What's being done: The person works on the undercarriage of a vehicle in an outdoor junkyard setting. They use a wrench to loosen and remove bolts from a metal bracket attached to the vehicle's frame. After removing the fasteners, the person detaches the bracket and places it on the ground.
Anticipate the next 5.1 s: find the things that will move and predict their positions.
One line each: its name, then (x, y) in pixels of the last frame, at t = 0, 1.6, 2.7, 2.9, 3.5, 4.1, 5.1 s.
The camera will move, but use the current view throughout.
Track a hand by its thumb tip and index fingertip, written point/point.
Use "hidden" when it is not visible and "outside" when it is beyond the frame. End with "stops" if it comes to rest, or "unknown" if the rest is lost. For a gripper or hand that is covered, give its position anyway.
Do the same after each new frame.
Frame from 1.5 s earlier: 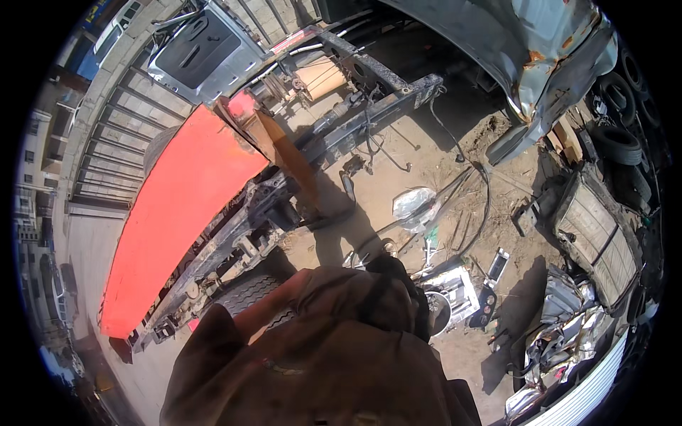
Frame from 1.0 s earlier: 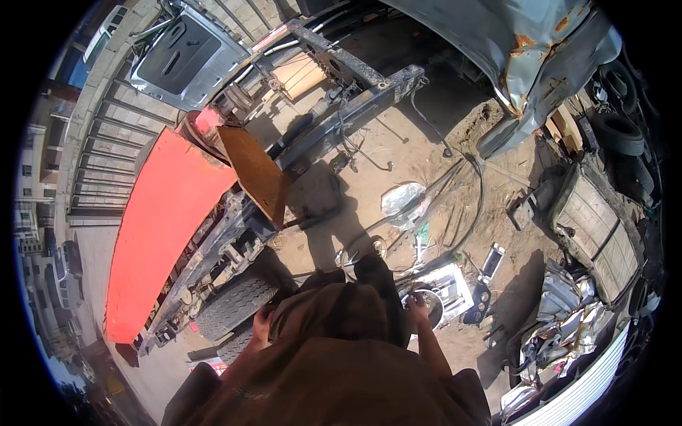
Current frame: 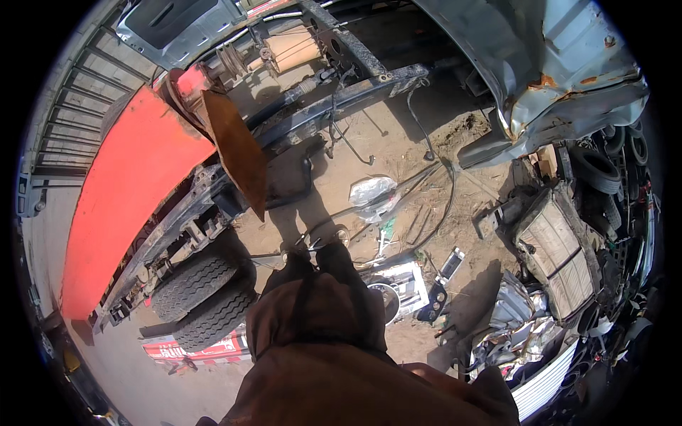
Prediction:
left hand: (259, 352)/(258, 350) (371, 259)/(361, 257) (371, 251)/(360, 250) (373, 267)/(361, 265) (358, 280)/(347, 276) (359, 280)/(349, 271) (351, 251)/(344, 249)
right hand: (392, 337)/(393, 334) (374, 258)/(376, 263) (359, 238)/(362, 241) (366, 242)/(369, 244) (362, 260)/(366, 260) (373, 257)/(380, 259) (380, 260)/(381, 262)

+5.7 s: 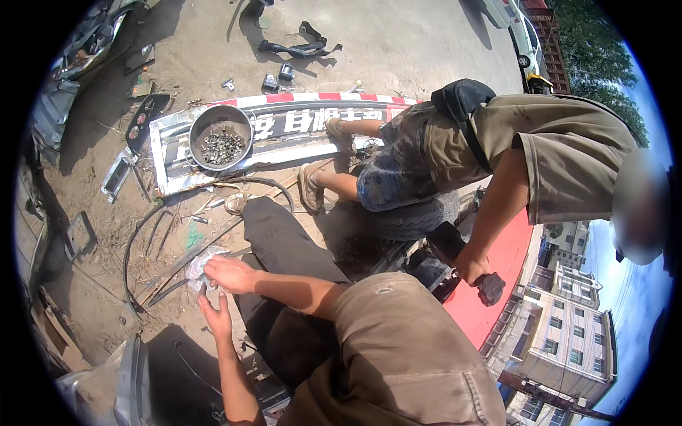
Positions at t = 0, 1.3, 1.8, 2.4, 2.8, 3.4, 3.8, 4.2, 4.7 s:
silver combination wrench: hidden (208, 340) (217, 376) (265, 423) (221, 401) (178, 406) (183, 412) (186, 424) (183, 422)
silver combination wrench: hidden (235, 378) (251, 410) outside outside (195, 424) (191, 419) (187, 414) (185, 413)
left hand: (220, 295)/(205, 285) (241, 375)/(240, 362) (255, 409)/(252, 399) outside outside outside/(207, 423) outside/(207, 424) stops
right hand: (214, 285)/(214, 275) (236, 386)/(235, 379) (254, 417)/(252, 409) outside outside outside (197, 424)/outside (195, 422)/(177, 423) (193, 422)/(176, 424)

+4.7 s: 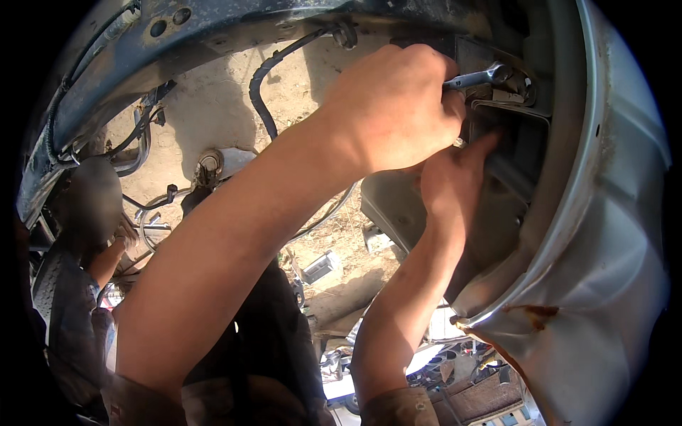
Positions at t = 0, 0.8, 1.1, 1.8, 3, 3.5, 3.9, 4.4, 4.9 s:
silver combination wrench: (472, 79) (478, 77) (493, 77) (502, 102) (211, 268) (241, 232) (246, 222) (247, 231) (236, 237)
silver combination wrench: (424, 155) (423, 168) hidden hidden (232, 197) (205, 197) (183, 193) (176, 198) (163, 218)
left hand: (445, 99)/(434, 100) (447, 106)/(434, 101) (461, 102)/(444, 90) (465, 136)/(460, 122) (218, 267)/(222, 266) (241, 234)/(246, 234) (245, 220)/(248, 226) (245, 231)/(251, 234) (235, 240)/(238, 241)
right hand: (440, 137)/(480, 142) (446, 138)/(491, 141) (448, 131)/(488, 135) (498, 106)/(498, 96) (236, 202)/(238, 201) (209, 201)/(214, 201) (189, 195)/(193, 193) (179, 200)/(182, 196) (167, 219)/(164, 211)

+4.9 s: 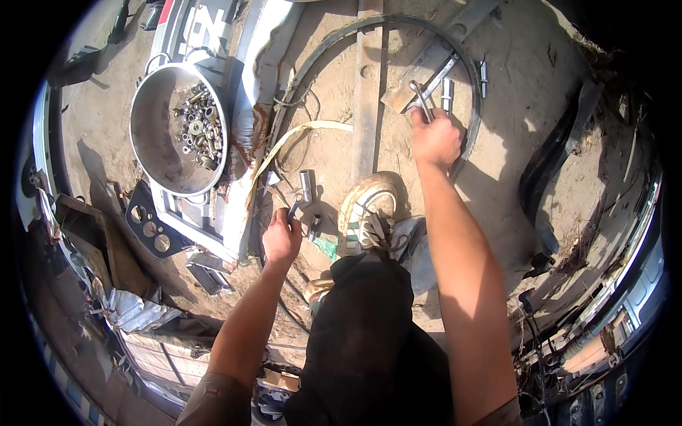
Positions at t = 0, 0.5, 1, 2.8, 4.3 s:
silver combination wrench: (294, 209) (309, 124) (320, 158) stops
silver combination wrench: (421, 101) (424, 96) (429, 111) (384, 354) hidden
silver ring-ended wrench: hidden hidden (293, 186) (242, 356) outside
left hand: (294, 219)/(287, 215) (310, 143)/(308, 139) (298, 193)/(293, 178) (251, 364)/(263, 361) outside
right hand: (414, 113)/(431, 116) (412, 105)/(430, 104) (418, 124)/(434, 129) (383, 353)/(381, 346) outside

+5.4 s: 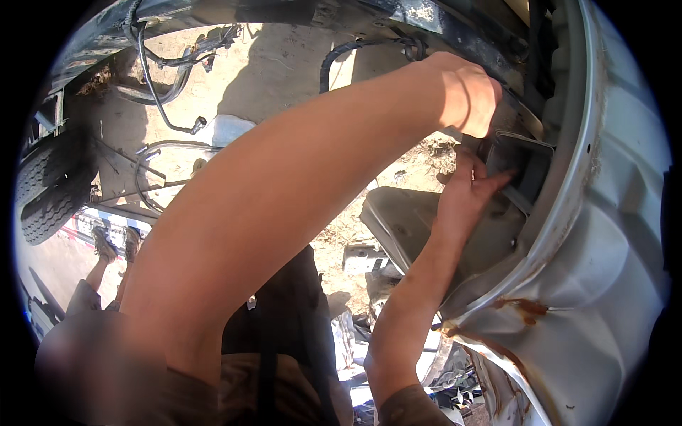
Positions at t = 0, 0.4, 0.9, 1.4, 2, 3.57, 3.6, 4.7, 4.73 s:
silver combination wrench: hidden (448, 154) (334, 182) (242, 211) (230, 226) hidden hidden hidden hidden
silver ring-ended wrench: hidden hidden hidden (175, 196) hidden (248, 212) (249, 214) (333, 211) (333, 208)
left hand: (471, 121)/(470, 110) (472, 116)/(472, 104) (466, 147)/(451, 135) (183, 220)/(192, 223) (214, 220)/(213, 222) (240, 222)/(244, 224) (239, 224)/(242, 226) (311, 208)/(302, 209) (313, 206)/(303, 208)
right hand: (463, 153)/(501, 169) (467, 142)/(498, 163) (476, 138)/(501, 153) (242, 221)/(238, 204) (233, 233)/(230, 232) (252, 200)/(257, 198) (255, 202)/(258, 200) (367, 210)/(360, 204) (370, 209)/(363, 203)

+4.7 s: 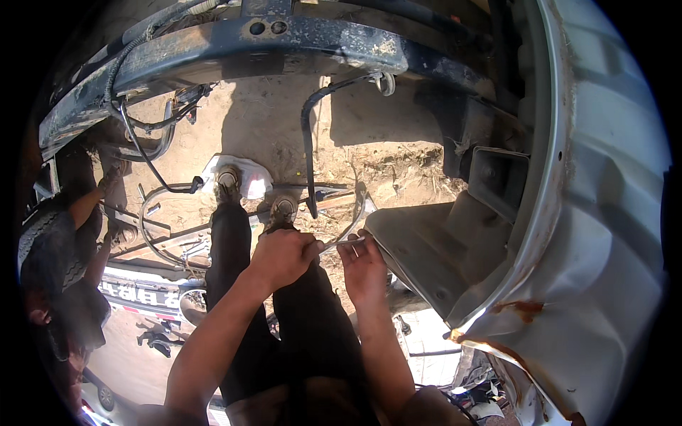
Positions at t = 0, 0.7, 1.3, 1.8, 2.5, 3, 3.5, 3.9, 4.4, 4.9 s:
left hand: (318, 246)/(309, 248) (435, 144)/(432, 141) (453, 149)/(450, 144) (448, 163)/(444, 158) (450, 173)/(447, 166) (451, 178)/(467, 160) (211, 278)/(212, 277) (226, 272)/(227, 269) (214, 244)/(206, 246) (208, 245)/(208, 253)
right hand: (371, 237)/(364, 233) (420, 190)/(474, 182) (445, 181)/(478, 190) (449, 184)/(477, 190) (446, 178)/(473, 171) (429, 170)/(455, 165) (284, 285)/(287, 283) (252, 305)/(256, 303) (238, 294)/(240, 287) (233, 287)/(238, 279)

